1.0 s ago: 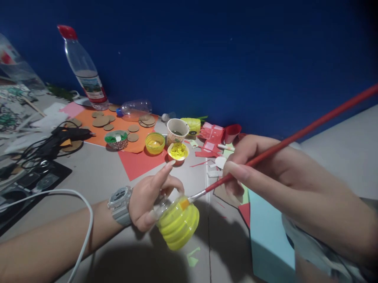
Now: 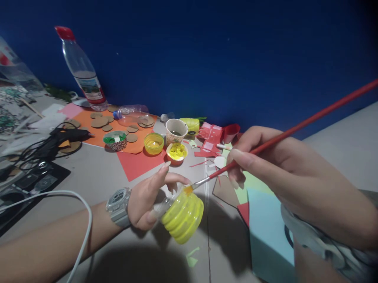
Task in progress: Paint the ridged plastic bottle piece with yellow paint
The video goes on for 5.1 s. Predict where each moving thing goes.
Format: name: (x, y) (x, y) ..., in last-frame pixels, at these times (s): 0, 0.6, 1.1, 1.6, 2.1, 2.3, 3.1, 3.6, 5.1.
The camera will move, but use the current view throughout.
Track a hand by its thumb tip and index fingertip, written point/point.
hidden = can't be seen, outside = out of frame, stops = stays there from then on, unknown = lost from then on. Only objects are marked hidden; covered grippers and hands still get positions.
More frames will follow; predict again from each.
yellow ridged plastic bottle piece: (181, 215) (181, 214) (181, 214) (177, 206) (179, 191) (182, 187) (198, 198) (201, 203) (203, 199)
long red paintbrush: (266, 145) (266, 149) (276, 140) (328, 126) (324, 122) (325, 121) (316, 118) (304, 119) (334, 149)
left hand: (157, 220)/(168, 164) (161, 219)/(174, 162) (161, 217)/(175, 161) (160, 193)/(178, 161) (159, 183)/(170, 149) (164, 185)/(171, 149) (183, 224)/(181, 163) (185, 228)/(183, 168) (187, 223)/(191, 172)
right hand: (229, 149)/(241, 164) (240, 151)/(241, 168) (237, 146)/(240, 165) (275, 121)/(271, 148) (268, 126)/(264, 147) (265, 126)/(266, 147) (248, 134)/(257, 157) (244, 138)/(250, 161) (256, 150)/(262, 176)

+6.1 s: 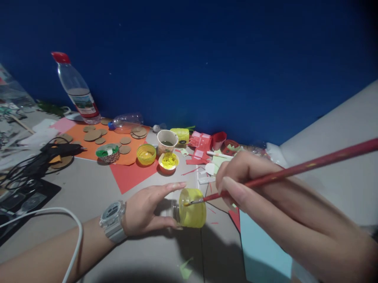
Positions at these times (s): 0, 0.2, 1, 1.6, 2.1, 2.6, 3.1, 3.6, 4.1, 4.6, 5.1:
long red paintbrush: (266, 179) (269, 170) (267, 180) (268, 167) (268, 165) (267, 182) (265, 173) (262, 172) (259, 196) (261, 190) (256, 176)
left hand: (180, 233)/(178, 181) (180, 233)/(180, 181) (180, 231)/(181, 182) (180, 235)/(181, 185) (179, 233)/(180, 184) (179, 231)/(177, 180) (178, 230)/(187, 186) (178, 232)/(188, 188) (179, 231)/(187, 185) (180, 239)/(186, 189) (179, 236)/(184, 187)
right hand: (225, 180)/(232, 203) (224, 173)/(232, 195) (229, 177)/(237, 202) (225, 168)/(235, 190) (228, 163)/(235, 184) (235, 180)/(245, 209) (225, 171)/(232, 195) (221, 171)/(223, 191) (224, 197)/(225, 220) (218, 189)/(227, 210) (217, 171)/(220, 192)

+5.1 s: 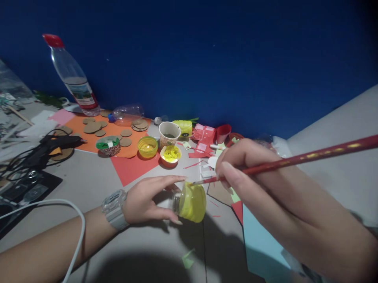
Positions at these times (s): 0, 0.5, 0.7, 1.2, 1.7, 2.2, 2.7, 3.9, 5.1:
yellow ridged plastic bottle piece: (191, 202) (192, 207) (193, 204) (192, 203) (191, 199) (192, 202) (191, 198) (190, 199) (196, 196)
long red paintbrush: (270, 166) (269, 141) (270, 132) (253, 152) (233, 157) (234, 149) (218, 133) (247, 119) (267, 264)
left hand: (181, 228)/(186, 179) (180, 233)/(188, 183) (185, 229)/(190, 183) (187, 229)/(190, 184) (187, 220)/(189, 181) (187, 222)/(192, 183) (187, 217)/(189, 182) (183, 216)/(187, 181) (184, 207)/(198, 182)
right hand: (224, 162)/(227, 184) (232, 139)/(229, 155) (200, 140)/(203, 148) (203, 144)/(197, 154) (197, 151)/(189, 156) (200, 148)/(191, 157) (185, 144)/(183, 154) (207, 126)/(197, 139) outside/(258, 258)

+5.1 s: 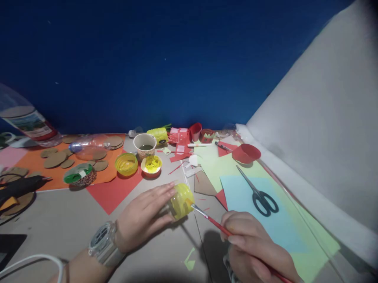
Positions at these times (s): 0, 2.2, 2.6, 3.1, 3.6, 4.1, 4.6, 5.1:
yellow ridged plastic bottle piece: (181, 201) (182, 198) (176, 202) (171, 200) (166, 194) (164, 188) stops
long red paintbrush: (239, 242) hidden (234, 142) (174, 134) (174, 134) (169, 140) (166, 139) (205, 131)
left hand: (173, 215)/(179, 188) (175, 213)/(179, 190) (174, 219)/(175, 188) (171, 219)/(171, 186) (169, 211)/(167, 182) (166, 203)/(163, 178) stops

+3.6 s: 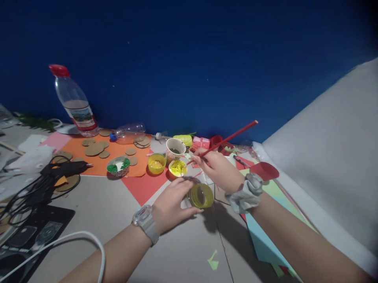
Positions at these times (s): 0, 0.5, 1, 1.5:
long red paintbrush: (219, 145) (217, 150) (213, 149) (265, 149)
left hand: (203, 211)/(201, 186) (199, 204)/(196, 181) (196, 201)/(193, 181) (196, 202)/(194, 179)
right hand: (192, 155)/(193, 164) (192, 157)/(194, 167) (191, 157)/(190, 166) (206, 154)/(203, 163)

